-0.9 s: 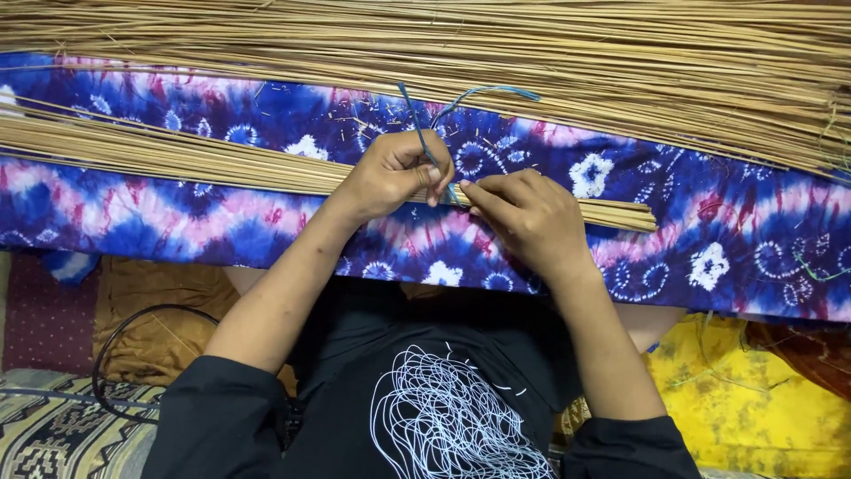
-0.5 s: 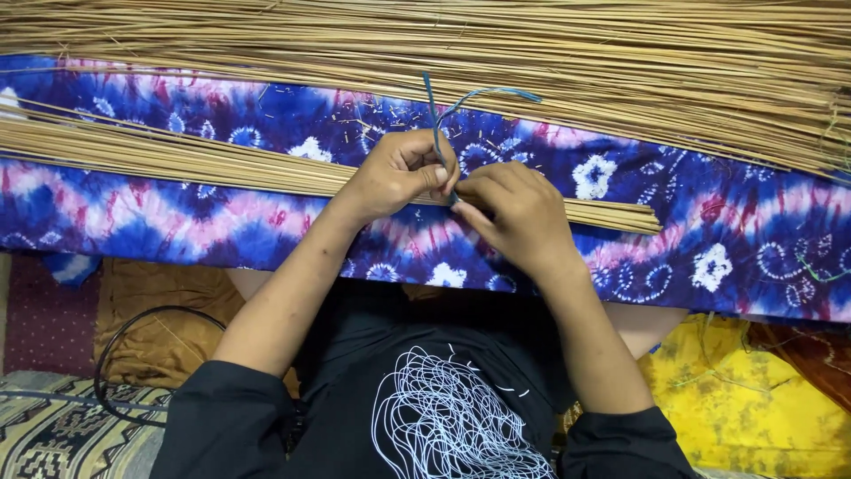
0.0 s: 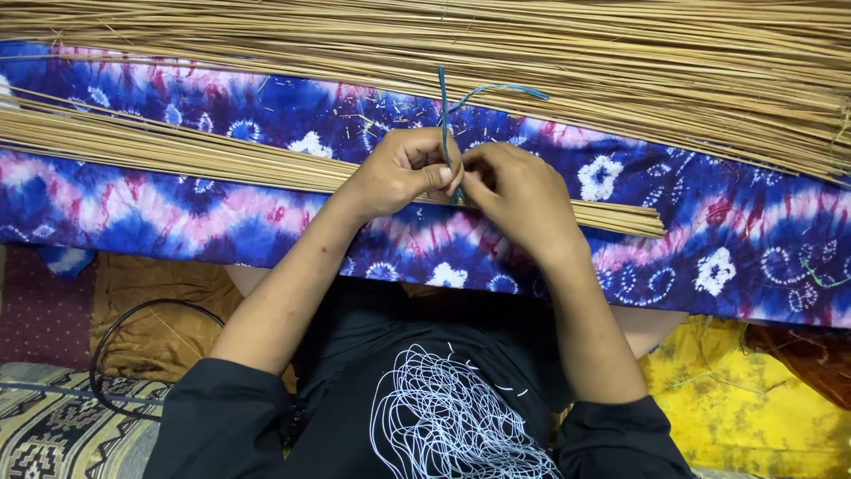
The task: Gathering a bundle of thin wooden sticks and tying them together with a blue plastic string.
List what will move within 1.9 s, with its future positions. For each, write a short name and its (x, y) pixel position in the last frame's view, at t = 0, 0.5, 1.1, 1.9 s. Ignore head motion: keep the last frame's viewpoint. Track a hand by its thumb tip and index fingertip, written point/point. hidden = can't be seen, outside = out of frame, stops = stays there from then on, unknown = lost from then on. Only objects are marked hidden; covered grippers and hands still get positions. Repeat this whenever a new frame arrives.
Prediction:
left hand: (460, 174)/(460, 178) (462, 180)/(458, 182) (456, 161)/(457, 174) (444, 157)/(443, 167)
right hand: (470, 181)/(469, 173) (445, 173)/(456, 163) (469, 148)/(480, 123) (460, 215)/(460, 206)

